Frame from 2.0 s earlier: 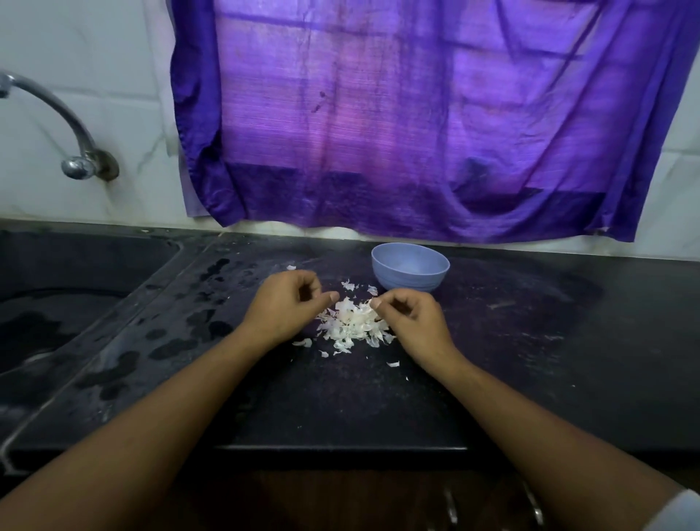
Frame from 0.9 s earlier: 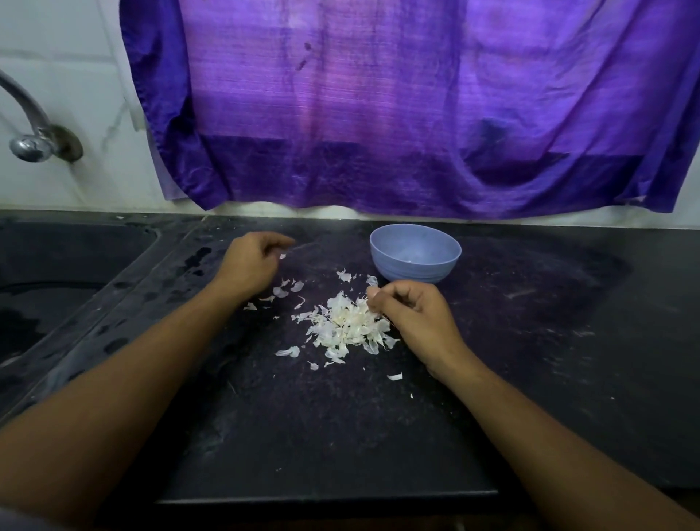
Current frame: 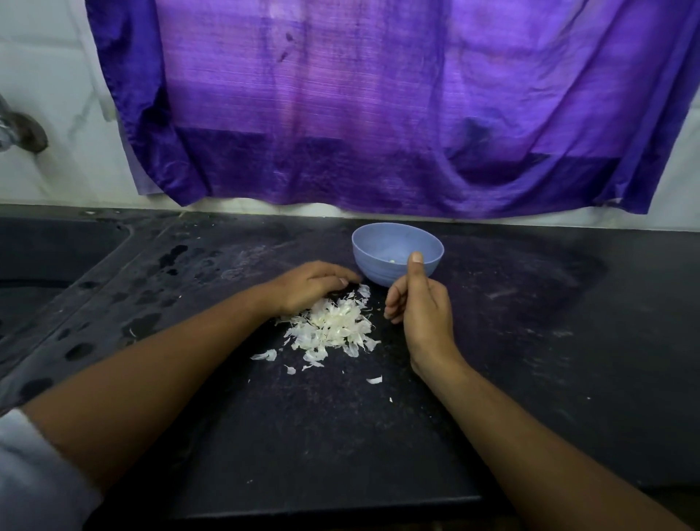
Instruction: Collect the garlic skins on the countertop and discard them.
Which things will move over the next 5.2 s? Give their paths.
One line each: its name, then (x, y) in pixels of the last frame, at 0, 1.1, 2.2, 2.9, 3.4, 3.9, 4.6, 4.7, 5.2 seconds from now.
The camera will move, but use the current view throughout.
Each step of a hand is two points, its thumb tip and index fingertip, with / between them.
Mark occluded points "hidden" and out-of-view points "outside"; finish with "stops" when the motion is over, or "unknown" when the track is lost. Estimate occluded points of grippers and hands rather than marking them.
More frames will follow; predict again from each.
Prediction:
pile of white garlic skins: (330, 325) (305, 378) (299, 364) (303, 339) (312, 343) (336, 342) (304, 333) (297, 336) (297, 333)
left hand: (345, 286)/(360, 284) (274, 269)/(292, 277) (304, 266)/(326, 281) (282, 256)/(314, 274) (304, 254)/(334, 273) (345, 263)/(357, 272) (271, 232)/(296, 248) (266, 230)/(292, 245) (242, 233)/(282, 249)
right hand: (418, 254)/(387, 302) (370, 318)/(360, 296) (309, 347)/(326, 293) (286, 354)/(348, 277) (288, 369)/(349, 283) (314, 371)/(362, 275) (278, 361)/(302, 287) (278, 359)/(300, 288) (285, 340)/(288, 330)

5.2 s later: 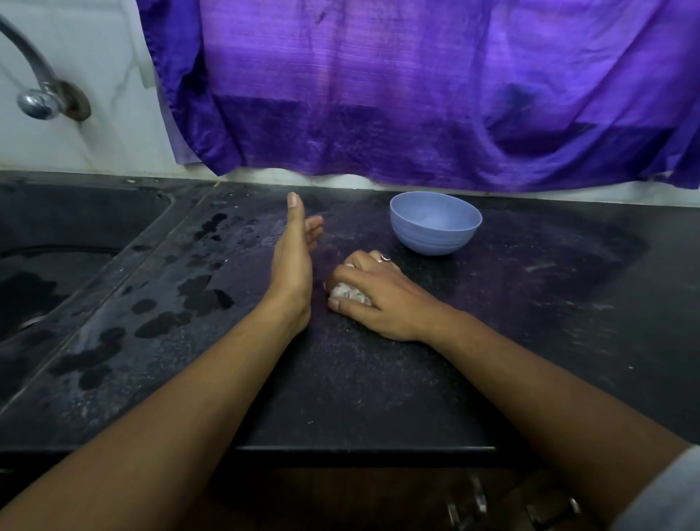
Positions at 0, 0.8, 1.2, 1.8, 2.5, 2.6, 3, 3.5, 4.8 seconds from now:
pile of white garlic skins: (350, 292) (369, 282) (537, 312) outside outside outside outside hidden hidden
left hand: (293, 197)/(326, 216) (318, 207)/(344, 230) (481, 250)/(498, 262) outside outside outside outside outside (642, 373)/(664, 371)
right hand: (331, 303)/(332, 294) (346, 268)/(378, 300) (542, 250)/(547, 295) outside outside outside outside outside (639, 335)/(624, 358)

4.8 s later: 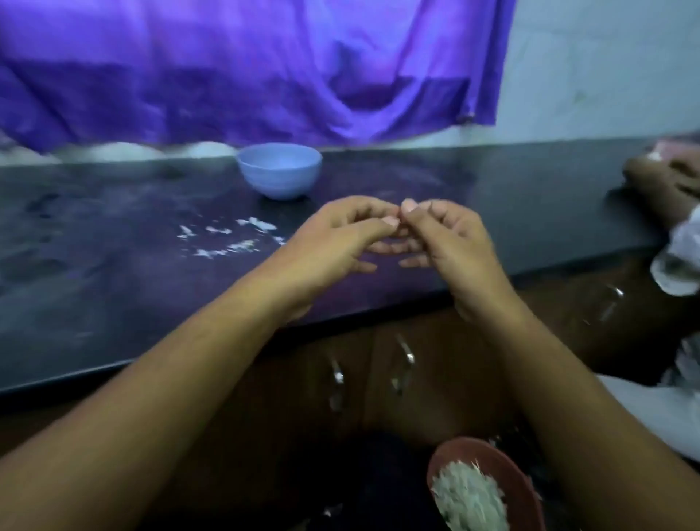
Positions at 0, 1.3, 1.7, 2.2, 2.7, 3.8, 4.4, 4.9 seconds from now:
small bunch of garlic skin scraps: (230, 238) (224, 255) (185, 259) (232, 266) (222, 268) (234, 282) (218, 294) (215, 305)
left hand: (394, 223)/(409, 220) (127, 189)/(167, 199) (166, 191)/(180, 205) (195, 220)/(219, 218) (219, 227)/(212, 216) (184, 210)/(224, 222) (65, 223)/(136, 236) (108, 301)/(217, 353)
right hand: (401, 204)/(394, 223) (205, 219)/(215, 200) (188, 268)/(178, 245) (250, 226)/(282, 206) (242, 220)/(247, 215) (289, 185)/(267, 216) (267, 170)/(227, 211) (199, 182)/(157, 268)

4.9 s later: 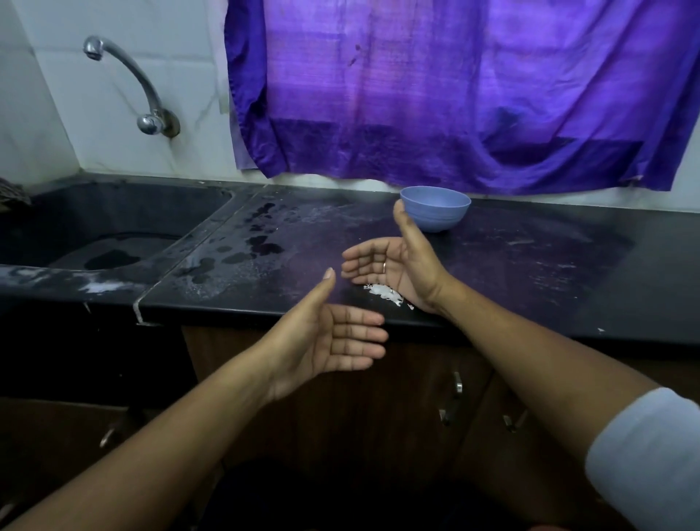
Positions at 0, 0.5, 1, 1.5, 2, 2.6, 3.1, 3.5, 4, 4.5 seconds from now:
small bunch of garlic skin scraps: (385, 293) (387, 297) (382, 301) (381, 304) (375, 349) (378, 353) (377, 353) (377, 352) (373, 356) (497, 404)
left hand: (334, 270)/(382, 327) (344, 286)/(395, 353) (331, 286)/(396, 349) (332, 276)/(412, 350) (327, 277)/(409, 341) (335, 281)/(407, 345) (339, 283)/(407, 343) (341, 284)/(406, 341) (351, 290)/(402, 348) (507, 353)/(532, 407)
right hand: (395, 206)/(347, 260) (407, 208)/(360, 256) (379, 208)/(337, 267) (395, 210)/(350, 269) (410, 213)/(353, 284) (457, 203)/(383, 260) (446, 207)/(375, 257) (467, 205)/(404, 252) (454, 239)/(385, 301) (625, 309)/(533, 340)

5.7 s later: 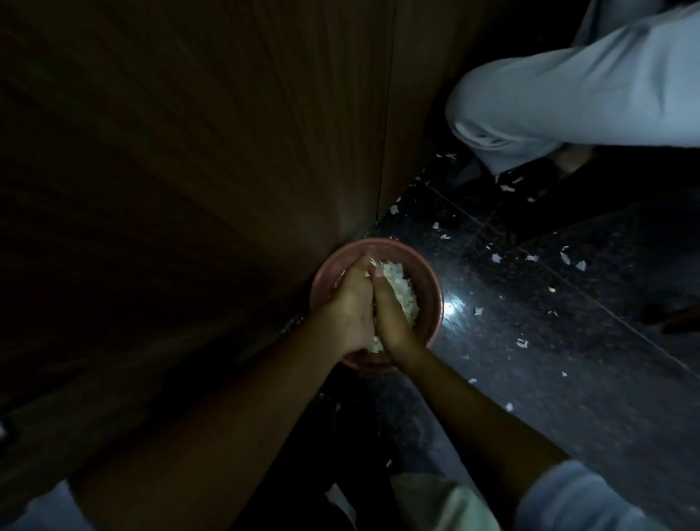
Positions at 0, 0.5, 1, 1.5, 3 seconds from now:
left hand: (368, 254)/(390, 271) (362, 253)/(378, 266) (338, 228)/(368, 234) unknown
right hand: (371, 274)/(365, 276) (366, 251)/(360, 240) (367, 184)/(347, 215) unknown

